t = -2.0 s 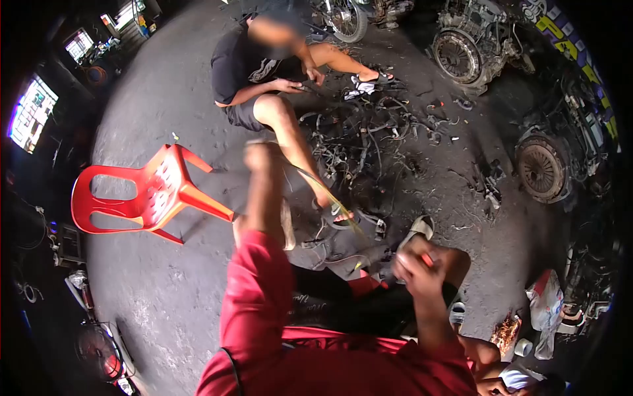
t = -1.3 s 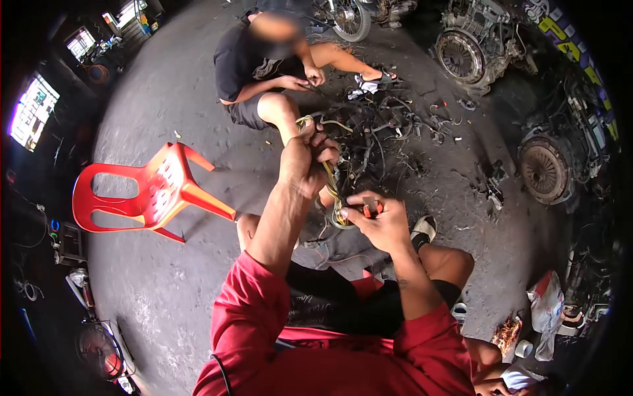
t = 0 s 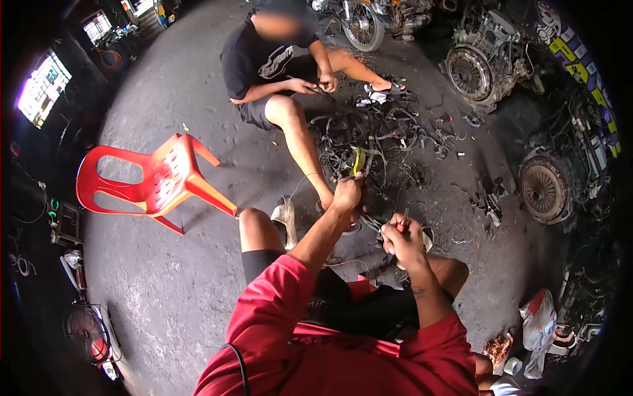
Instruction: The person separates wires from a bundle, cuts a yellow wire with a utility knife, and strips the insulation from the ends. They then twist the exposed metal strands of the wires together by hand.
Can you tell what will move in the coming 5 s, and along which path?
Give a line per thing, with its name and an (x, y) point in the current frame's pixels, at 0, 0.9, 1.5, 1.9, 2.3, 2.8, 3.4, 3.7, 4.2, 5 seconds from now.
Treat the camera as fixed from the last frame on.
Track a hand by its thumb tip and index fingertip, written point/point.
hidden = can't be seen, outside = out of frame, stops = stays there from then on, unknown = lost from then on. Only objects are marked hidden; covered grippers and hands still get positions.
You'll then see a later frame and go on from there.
bundle of yellow and green wires: (364, 208) (373, 187) (439, 172) (350, 153) (312, 159) (343, 216) (403, 188) (402, 176) (388, 174) (404, 201)
orange and black utility knife: (398, 243) (396, 235) (450, 223) (451, 176) (423, 162) (390, 256) (448, 220) (460, 201) (438, 185) (458, 225)
left hand: (356, 171)/(364, 185) (356, 158)/(370, 161) (240, 160)/(250, 165) (161, 194)/(170, 202) (155, 224)/(158, 226) (312, 165)/(329, 166) (397, 217)/(404, 238) (378, 190)/(385, 198) (376, 193)/(378, 192) (361, 195)/(374, 182)
right hand: (382, 228)/(391, 235) (377, 222)/(376, 216) (449, 192)/(447, 198) (440, 144)/(449, 154) (410, 132)/(422, 144) (370, 257)/(380, 255) (434, 202)/(434, 183) (442, 176)/(444, 154) (408, 180)/(416, 161) (438, 230)/(441, 218)

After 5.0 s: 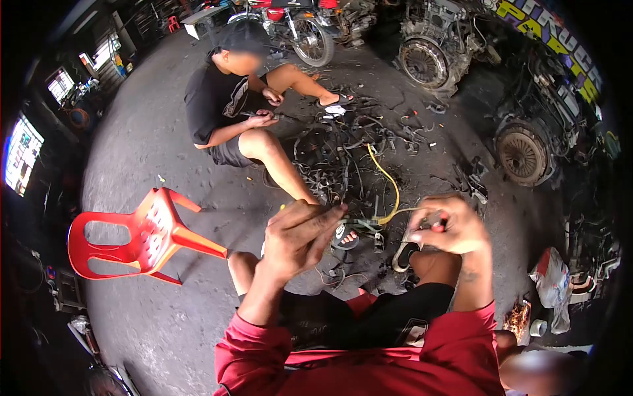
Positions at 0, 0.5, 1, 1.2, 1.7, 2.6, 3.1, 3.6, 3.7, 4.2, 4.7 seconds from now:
bundle of yellow and green wires: (376, 220) (358, 238) (353, 244) (347, 243) (346, 250) (349, 255) (362, 259) (357, 257) (357, 254) (356, 265) (275, 189)
orange and black utility knife: (436, 228) (401, 230) (396, 237) (393, 244) (385, 247) (389, 260) (404, 262) (387, 266) (392, 261) (402, 264) (452, 263)
left hand: (332, 225)/(341, 211) (344, 250)/(348, 245) (339, 251)/(341, 247) (335, 245)/(337, 243) (343, 249)/(336, 239) (334, 261)/(334, 252) (344, 259)/(342, 250) (343, 257)/(342, 249) (342, 258)/(342, 250) (334, 260)/(340, 255) (269, 201)/(266, 200)
right hand: (417, 238)/(417, 225) (378, 251)/(369, 229) (365, 249)/(366, 244) (363, 257)/(358, 240) (358, 265)/(354, 244) (363, 265)/(361, 260) (377, 260)/(381, 258) (362, 271)/(366, 263) (364, 268)/(368, 260) (374, 279)/(376, 268) (432, 260)/(434, 250)

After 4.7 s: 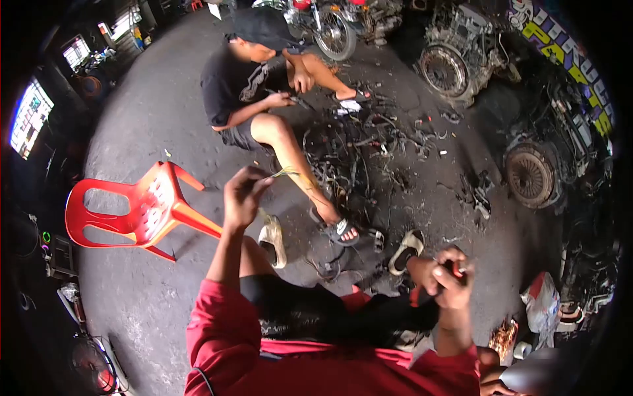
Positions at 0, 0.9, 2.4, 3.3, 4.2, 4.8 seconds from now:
bundle of yellow and green wires: (285, 174) (370, 201) (168, 220) (175, 296) (321, 280) (221, 250)
orange and black utility knife: (453, 270) (430, 208) (230, 130) (285, 117) (435, 181) (251, 281)
left hand: (277, 185)/(274, 184) (332, 206)/(335, 196) (133, 323)/(135, 319) outside (261, 341)/(259, 325) (202, 265)/(204, 257)
right hand: (433, 265)/(436, 255) (411, 214)/(413, 208) (221, 142)/(224, 138) (266, 121)/(270, 117) (420, 176)/(423, 175) (235, 291)/(229, 277)

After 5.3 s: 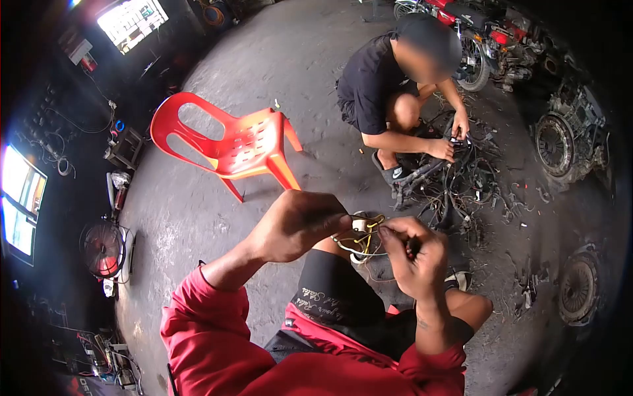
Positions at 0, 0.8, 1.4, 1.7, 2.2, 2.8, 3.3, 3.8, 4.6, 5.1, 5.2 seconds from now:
bundle of yellow and green wires: (362, 232) (398, 181) (416, 170) (431, 158) (441, 183) (438, 189) (441, 231) (437, 245) (420, 251) (434, 233) (429, 229)
orange and black utility knife: (411, 247) (475, 234) (527, 253) (550, 217) (500, 213) (508, 233) (496, 245) (458, 238) (496, 271) (482, 242) (502, 242)
left hand: (345, 222)/(344, 223) (309, 101)/(307, 96) (282, 101)/(279, 99) (266, 99)/(261, 97) (284, 95)/(275, 102) (273, 104)/(268, 112) (276, 146)/(280, 136) (434, 231)/(435, 219) (350, 153)/(353, 163) (415, 175)/(421, 183) (397, 161)/(408, 171)
right hand: (386, 232)/(387, 229) (458, 226)/(464, 223) (522, 224)/(521, 223) (539, 207)/(545, 208) (492, 214)/(497, 210) (494, 230)/(498, 230) (483, 252)/(489, 247) (443, 238)/(454, 220) (491, 258)/(494, 258) (470, 227)/(473, 223) (495, 236)/(499, 229)

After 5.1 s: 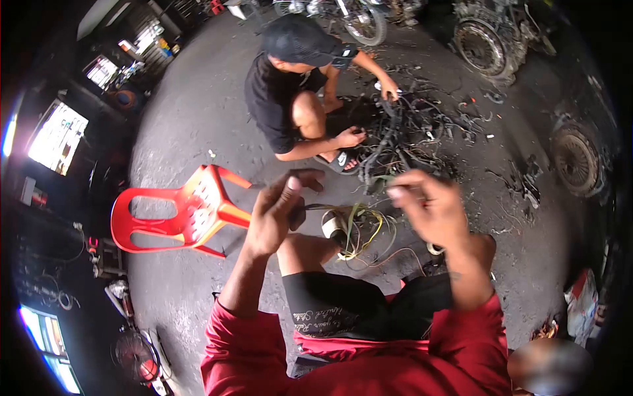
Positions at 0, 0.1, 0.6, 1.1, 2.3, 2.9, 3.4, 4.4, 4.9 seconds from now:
bundle of yellow and green wires: (356, 220) (354, 217) (340, 205) (275, 193) (235, 239) (254, 247) (277, 254) (357, 266) (374, 252)
orange and black utility knife: (420, 198) (453, 180) (375, 206) (411, 191) hidden (286, 241) (333, 244) (396, 264) (432, 230)
left hand: (299, 180)/(319, 180) (275, 178)/(299, 176) (307, 197)/(311, 175) (143, 216)/(142, 205) (130, 260)/(127, 258) (228, 258)/(229, 247) (237, 242)/(239, 242) (374, 230)/(377, 226) (385, 240)/(396, 242)
right hand: (398, 191)/(399, 185) (441, 179)/(443, 169) (360, 214)/(359, 200) (407, 195)/(408, 188) (407, 216)/(411, 207) (266, 253)/(260, 232) (311, 257)/(307, 248) (375, 253)/(380, 253) (404, 221)/(406, 210)

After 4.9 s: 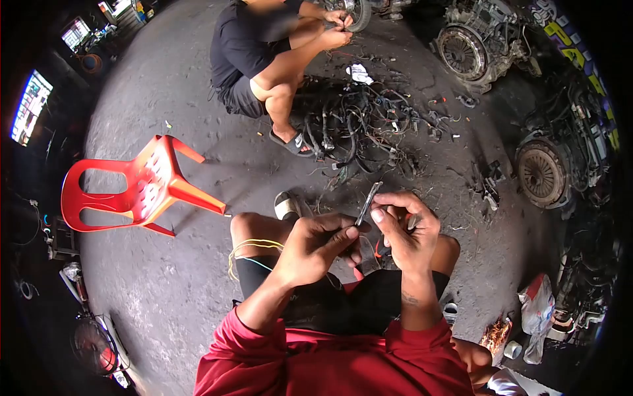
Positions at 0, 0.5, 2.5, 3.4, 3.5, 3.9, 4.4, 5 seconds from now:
bundle of yellow and green wires: (341, 243) (356, 235) hidden (331, 222) (330, 224) (332, 219) (322, 230) (324, 221)
orange and black utility knife: (405, 224) (402, 236) hidden (368, 230) (369, 231) (375, 230) (364, 226) (368, 229)
left hand: (354, 230)/(364, 233) (358, 244)/(358, 242) (343, 198)/(349, 192) (332, 218)/(337, 212) (334, 220)/(338, 214) (332, 223)/(330, 209) (328, 241)/(333, 231) (322, 211)/(329, 213)
right hand: (376, 212)/(380, 200) (378, 220)/(383, 217) (355, 251)/(355, 242) (366, 246)/(381, 215) (367, 245)/(382, 215) (373, 242)/(388, 219) (385, 220)/(397, 200) (359, 240)/(379, 227)

